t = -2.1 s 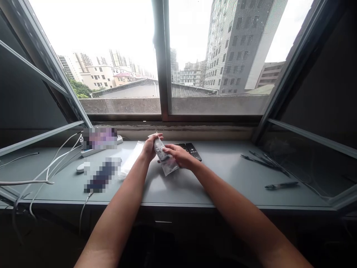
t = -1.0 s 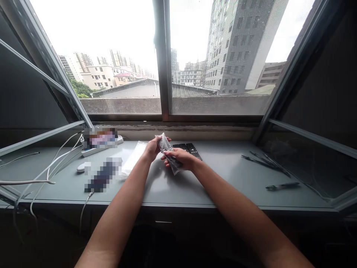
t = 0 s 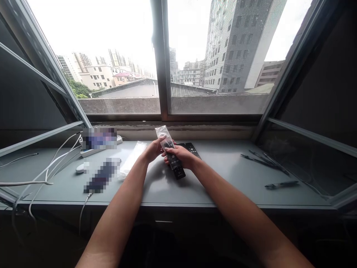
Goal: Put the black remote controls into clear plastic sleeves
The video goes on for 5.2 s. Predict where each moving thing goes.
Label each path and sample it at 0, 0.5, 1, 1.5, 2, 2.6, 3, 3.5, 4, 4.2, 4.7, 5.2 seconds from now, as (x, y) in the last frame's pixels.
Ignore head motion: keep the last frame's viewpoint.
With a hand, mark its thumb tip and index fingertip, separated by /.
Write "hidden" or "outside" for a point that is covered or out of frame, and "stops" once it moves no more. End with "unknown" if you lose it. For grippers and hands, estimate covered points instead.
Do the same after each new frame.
black remote control: (174, 161) (176, 157) (176, 157) (176, 164) (175, 163) (175, 165) (174, 162) (170, 150) (173, 145) (172, 143) (169, 144) (166, 151)
clear plastic sleeve: (166, 142) (147, 137) (155, 140) (154, 147) (145, 151) (133, 155) (135, 160) stops
left hand: (167, 136)/(172, 142) (143, 133)/(147, 130) (156, 135)/(161, 134) (149, 138)/(154, 135) unknown
right hand: (164, 149)/(165, 150) (165, 149)/(166, 151) (165, 149)/(161, 148) (163, 164)/(159, 163) (162, 162)/(157, 161) (162, 166)/(157, 166) (162, 158)/(160, 160) (169, 142)/(165, 149) (175, 139)/(170, 143) (173, 139)/(170, 142) (167, 146)/(168, 141) (165, 147)/(166, 139)

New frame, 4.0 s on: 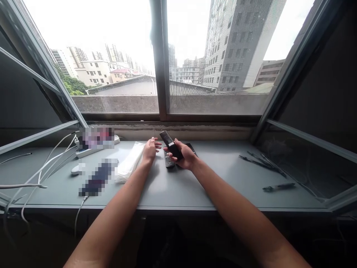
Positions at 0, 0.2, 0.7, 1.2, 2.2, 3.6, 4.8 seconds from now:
black remote control: (171, 146) (171, 144) (167, 145) (165, 153) (160, 156) stops
left hand: (154, 136)/(157, 140) (154, 137)/(157, 140) (153, 136)/(157, 140) (164, 141)/(162, 137) (158, 145)/(155, 142) (171, 151)/(172, 149) (169, 148)/(170, 146)
right hand: (173, 140)/(169, 145) (172, 141)/(169, 144) (166, 148)/(167, 143) (163, 149)/(165, 140) (166, 158)/(167, 149) (175, 169)/(176, 152) (181, 152)/(179, 147)

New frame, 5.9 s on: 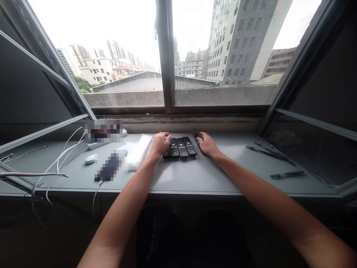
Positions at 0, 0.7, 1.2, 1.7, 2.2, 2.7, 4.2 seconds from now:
clear plastic sleeve: (138, 151) (138, 151) (136, 153) (135, 153) (136, 153) (137, 149) (166, 132)
left hand: (169, 136)/(171, 137) (156, 142)/(148, 141) (157, 143)/(152, 142) (156, 142)/(153, 143) (158, 143)/(155, 145) (156, 138)/(152, 133) (170, 129)/(172, 128)
right hand: (199, 138)/(198, 133) (193, 141)/(194, 139) (194, 141)/(195, 140) (194, 141)/(196, 138) (194, 140)/(196, 138) (195, 140)/(197, 137) (188, 137)/(184, 129)

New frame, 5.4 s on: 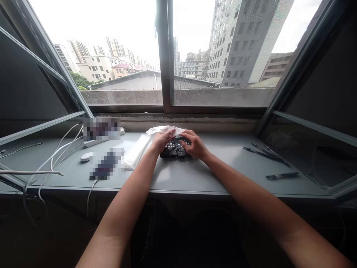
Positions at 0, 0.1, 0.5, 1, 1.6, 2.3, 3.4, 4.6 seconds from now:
left hand: (175, 129)/(173, 129) (176, 130)/(174, 129) (174, 128)/(170, 128) (173, 128)/(169, 127) (174, 129)/(171, 128) (175, 128)/(171, 127) (158, 125)/(161, 123) (143, 126)/(148, 126)
right hand: (181, 141)/(177, 136) (180, 142)/(177, 137) (184, 137)/(180, 130) (181, 139)/(177, 133) (182, 140)/(177, 133) (179, 143)/(174, 136) (177, 146)/(174, 130) (175, 150)/(171, 134)

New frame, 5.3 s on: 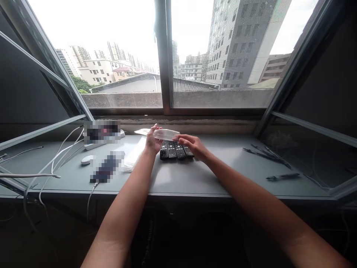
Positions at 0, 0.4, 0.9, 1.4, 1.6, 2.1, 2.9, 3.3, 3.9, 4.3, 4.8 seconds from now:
black remote control: (192, 143) (192, 144) (193, 141) (192, 137) (193, 137) (192, 137) (192, 135) (191, 132) (189, 133) (183, 144) (182, 145)
left hand: (157, 125)/(157, 128) (149, 126)/(151, 127) (150, 126)/(152, 127) (150, 126)/(152, 128) (150, 126)/(152, 128) (150, 126)/(152, 128) (150, 126)/(152, 128) (150, 126)/(152, 128) (148, 127)/(152, 128) (148, 126)/(151, 128) (169, 128)/(171, 127)
right hand: (180, 140)/(174, 136) (189, 145)/(188, 136) (193, 145)/(194, 139) (194, 131)/(187, 133) (192, 131)/(188, 133) (193, 131)/(189, 133) (193, 132)/(188, 133) (186, 136)/(187, 130) (185, 134)/(184, 134) (181, 140)/(181, 144) (180, 143)/(176, 140)

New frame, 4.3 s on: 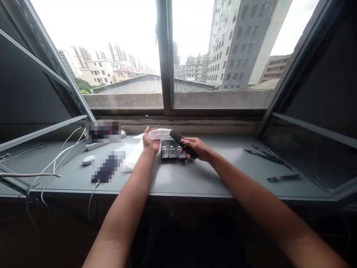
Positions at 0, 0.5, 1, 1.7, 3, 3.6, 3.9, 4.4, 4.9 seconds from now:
clear plastic sleeve: (156, 134) (161, 130) (164, 133) (166, 131) (164, 131) (167, 126) (164, 131) (172, 129) (168, 136)
black remote control: (184, 144) (183, 145) (181, 145) (181, 142) (174, 137) (172, 131) (170, 136) (176, 135) (171, 139)
left hand: (148, 127)/(152, 128) (169, 128)/(171, 127) (167, 129)/(171, 126) (171, 129)/(173, 128) (159, 125)/(157, 122) (175, 131)/(174, 127) (162, 128)/(160, 124) (178, 132)/(175, 130) (165, 129)/(164, 126)
right hand: (182, 140)/(182, 145) (180, 143)/(177, 141) (180, 144)/(177, 136) (181, 143)/(178, 137) (179, 142)/(182, 145) (180, 142)/(182, 143) (178, 147)/(177, 145) (180, 142)/(184, 143) (178, 148)/(181, 146)

